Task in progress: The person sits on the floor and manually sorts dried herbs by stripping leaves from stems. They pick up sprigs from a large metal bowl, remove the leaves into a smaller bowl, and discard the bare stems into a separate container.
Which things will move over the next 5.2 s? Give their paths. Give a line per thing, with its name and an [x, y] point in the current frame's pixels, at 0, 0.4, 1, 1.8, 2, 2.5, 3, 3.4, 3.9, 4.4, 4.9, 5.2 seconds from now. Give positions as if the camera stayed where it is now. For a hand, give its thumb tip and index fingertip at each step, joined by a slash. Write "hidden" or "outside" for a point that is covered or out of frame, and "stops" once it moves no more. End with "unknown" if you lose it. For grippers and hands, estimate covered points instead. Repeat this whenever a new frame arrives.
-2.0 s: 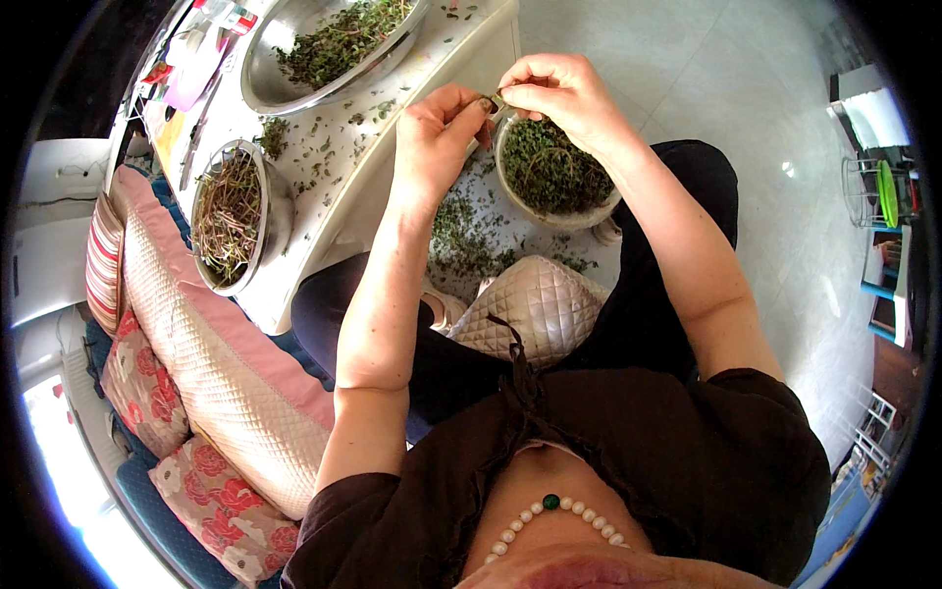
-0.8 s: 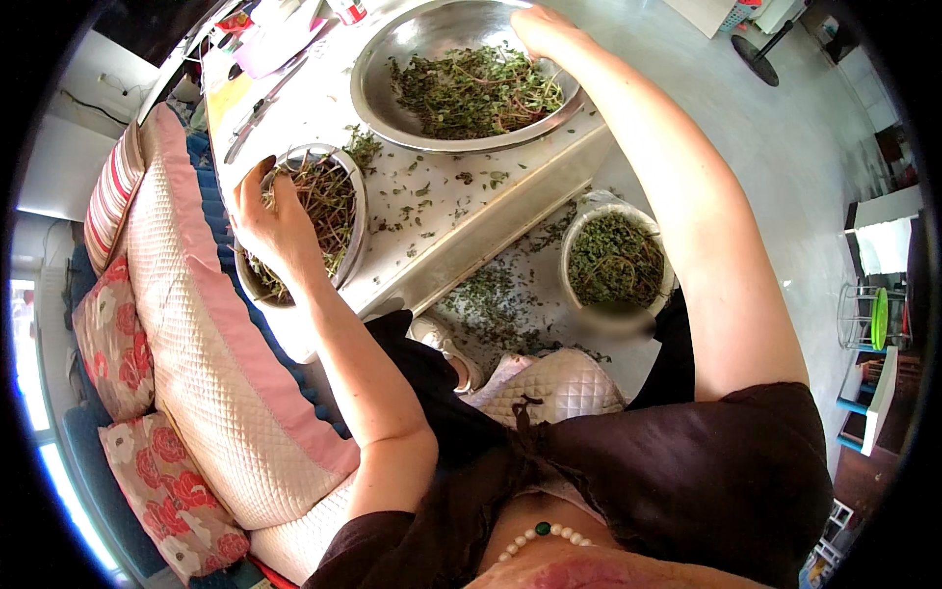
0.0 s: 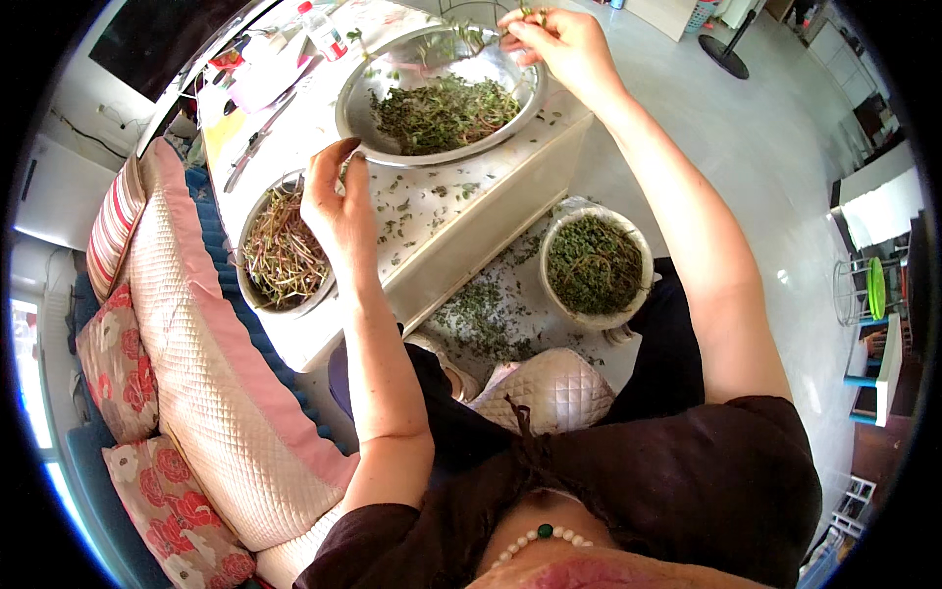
leafy branching herb sprig: [478, 27] [583, 207] [591, 224] [597, 236] [597, 238] [622, 226] [617, 228] [635, 216] [647, 211] [645, 211] [639, 218] [618, 224]
left hand: [359, 158]/[355, 140] [495, 194]/[507, 193] [556, 242]/[562, 214] [571, 230]/[575, 207] [571, 225]/[575, 212] [570, 222]/[573, 210] [595, 236]/[597, 221] [585, 232]/[595, 222] [587, 216]/[594, 216] [579, 227]/[581, 227] [584, 213]/[595, 207] [596, 223]/[598, 216]
right hand: [515, 26]/[506, 24] [598, 169]/[580, 164] [608, 195]/[595, 188] [586, 215]/[579, 210] [585, 219]/[577, 215] [623, 197]/[613, 190] [614, 203]/[606, 189] [642, 189]/[633, 177] [652, 189]/[643, 181] [645, 195]/[637, 187] [634, 197]/[625, 192] [606, 209]/[602, 204]

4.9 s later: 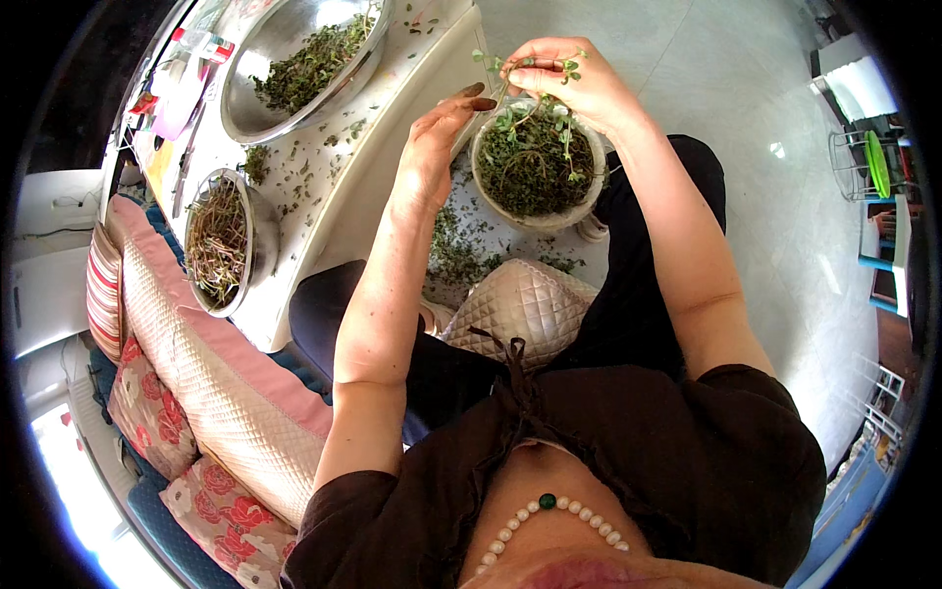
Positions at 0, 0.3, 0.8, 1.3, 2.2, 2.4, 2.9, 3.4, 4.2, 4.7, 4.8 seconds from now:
leafy branching herb sprig: [530, 94] [508, 109] [489, 120] [496, 124] [477, 149] [477, 144] [496, 137] [508, 123] [489, 107] [503, 79] [507, 73]
left hand: [466, 110]/[482, 99] [479, 116]/[482, 108] [459, 127]/[462, 114] [212, 176]/[207, 165] [426, 128]/[425, 116] [407, 126]/[405, 115] [443, 122]/[443, 101] [405, 125]/[413, 116] [417, 128]/[418, 120] [383, 105]/[387, 107] [403, 110]/[408, 105]
right hand: [512, 73]/[505, 72] [486, 98]/[483, 94] [475, 102]/[465, 97] [472, 96]/[464, 87] [452, 127]/[448, 133] [458, 126]/[455, 132] [473, 120]/[482, 124] [492, 110]/[500, 112] [491, 99]/[491, 97] [509, 78]/[512, 74] [517, 73]/[519, 69]

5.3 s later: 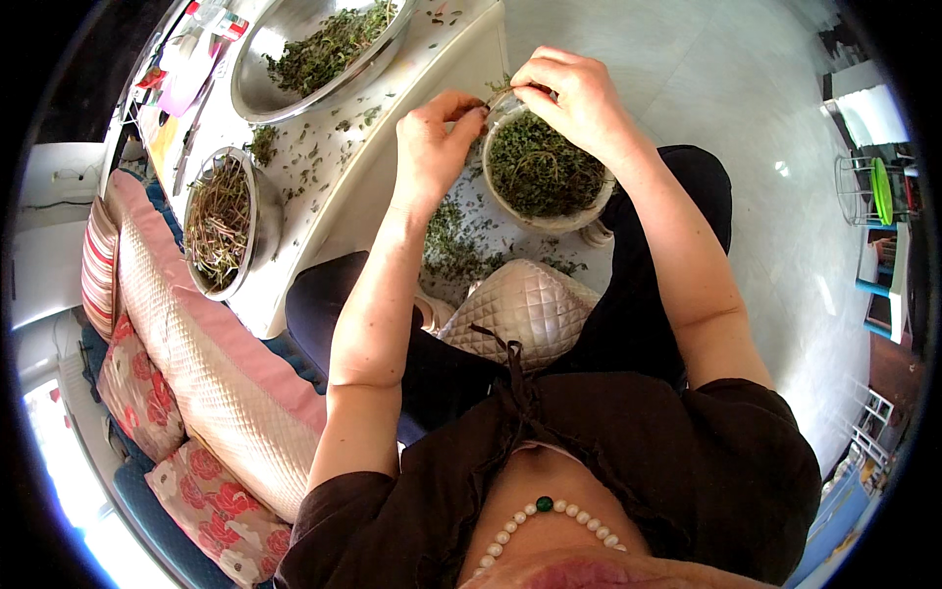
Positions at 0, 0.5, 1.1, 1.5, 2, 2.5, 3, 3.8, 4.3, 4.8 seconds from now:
leafy branching herb sprig: [509, 91] [501, 101] [486, 105] [501, 115] [486, 109] [508, 121] [502, 124] [482, 117] [483, 113] [490, 111]
left hand: [478, 117]/[476, 104] [472, 113]/[477, 110] [447, 115]/[451, 110] [464, 113]/[467, 109] [446, 118]/[450, 111] [359, 106]/[362, 92] [232, 148]/[218, 139] [464, 124]/[460, 111] [449, 117]/[457, 113] [482, 107]/[485, 108]
right hand: [524, 86]/[524, 81] [509, 83]/[512, 83] [492, 105]/[492, 100] [495, 91]/[494, 90] [485, 108]/[481, 101] [504, 74]/[505, 78] [492, 81]/[491, 79] [480, 103]/[473, 93] [483, 93]/[475, 87] [493, 92]/[485, 86]

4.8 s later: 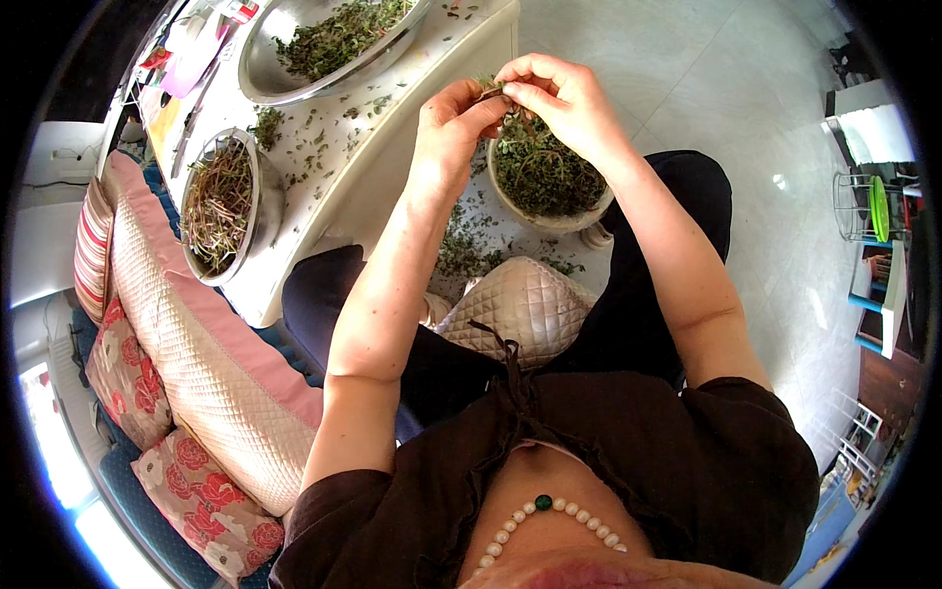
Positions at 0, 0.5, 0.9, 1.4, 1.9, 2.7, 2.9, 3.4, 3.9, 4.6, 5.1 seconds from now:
leafy branching herb sprig: [506, 106] [504, 96] [510, 81] [487, 109] [486, 116] [506, 104] [506, 104] [509, 97] [542, 87] [514, 104] [520, 115]
left hand: [498, 101]/[501, 102] [494, 96]/[499, 95] [410, 79]/[411, 65] [187, 187]/[174, 179] [475, 136]/[474, 118] [440, 132]/[439, 122] [444, 135]/[444, 123] [430, 99]/[437, 93] [430, 95]/[436, 90] [479, 108]/[480, 98] [220, 131]/[211, 118]
right hand: [510, 87]/[502, 81] [515, 91]/[501, 80] [536, 61]/[526, 44] [497, 90]/[485, 74] [486, 102]/[474, 85] [507, 91]/[490, 67] [507, 93]/[491, 70] [509, 90]/[493, 64] [535, 77]/[524, 51] [511, 97]/[498, 71] [517, 76]/[503, 53]

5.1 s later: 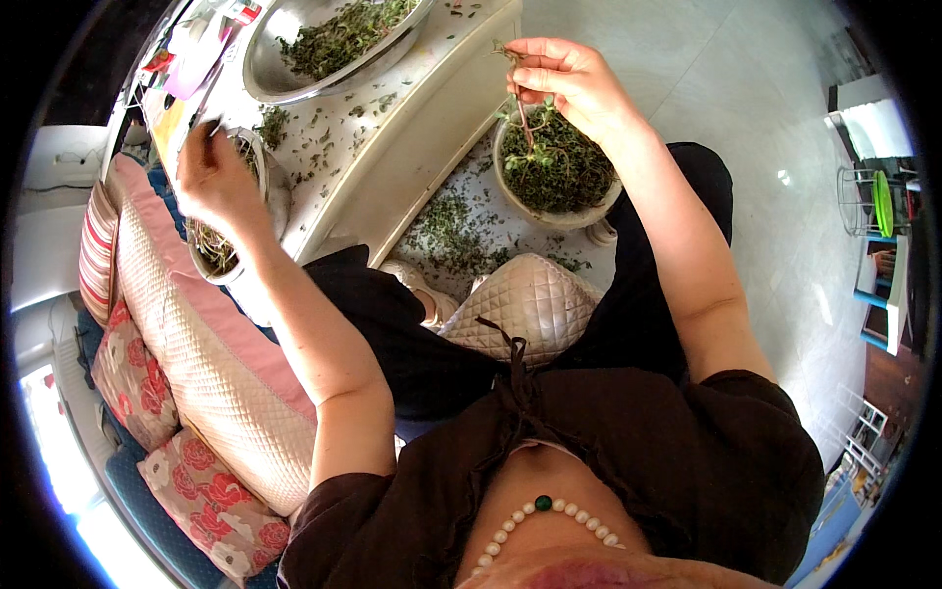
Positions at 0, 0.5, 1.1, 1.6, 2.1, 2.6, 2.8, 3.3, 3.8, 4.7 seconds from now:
leafy branching herb sprig: [523, 112] [490, 110] [475, 120] [470, 112] [489, 98] [492, 99] [493, 92] [495, 108] [497, 117] [516, 116]
left hand: [220, 135]/[211, 121] [462, 139]/[458, 107] [463, 126]/[465, 120] [468, 126]/[466, 117] [459, 124]/[463, 112] [462, 129]/[464, 117] [434, 111]/[442, 105] [466, 118]/[488, 103] [486, 123]/[486, 109] [470, 110]/[481, 95]
right hand: [518, 72]/[504, 50] [500, 75]/[478, 53] [485, 107]/[475, 81] [483, 109]/[467, 91] [493, 102]/[485, 97] [495, 104]/[488, 99] [495, 104]/[488, 101] [511, 102]/[506, 113] [514, 112]/[498, 114] [518, 98]/[505, 100]

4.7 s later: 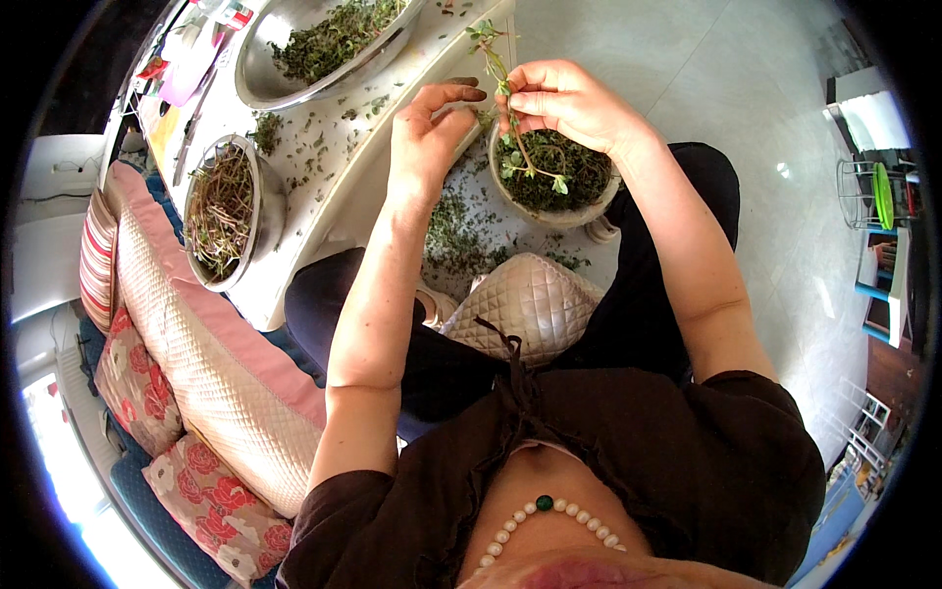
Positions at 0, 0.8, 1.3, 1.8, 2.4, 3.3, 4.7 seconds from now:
leafy branching herb sprig: [511, 115] [484, 110] [474, 106] [479, 112] [448, 112] [472, 104] [459, 105]
left hand: [465, 110]/[476, 95] [443, 99]/[450, 89] [459, 100]/[461, 98] [474, 118]/[479, 114] [439, 124]/[429, 120] [316, 112]/[323, 110] [420, 95]/[439, 86]
right hand: [512, 97]/[499, 100] [496, 110]/[485, 110] [490, 114]/[484, 109] [491, 113]/[482, 102] [464, 112]/[456, 104] [470, 75]/[455, 64] [459, 110]/[460, 99]

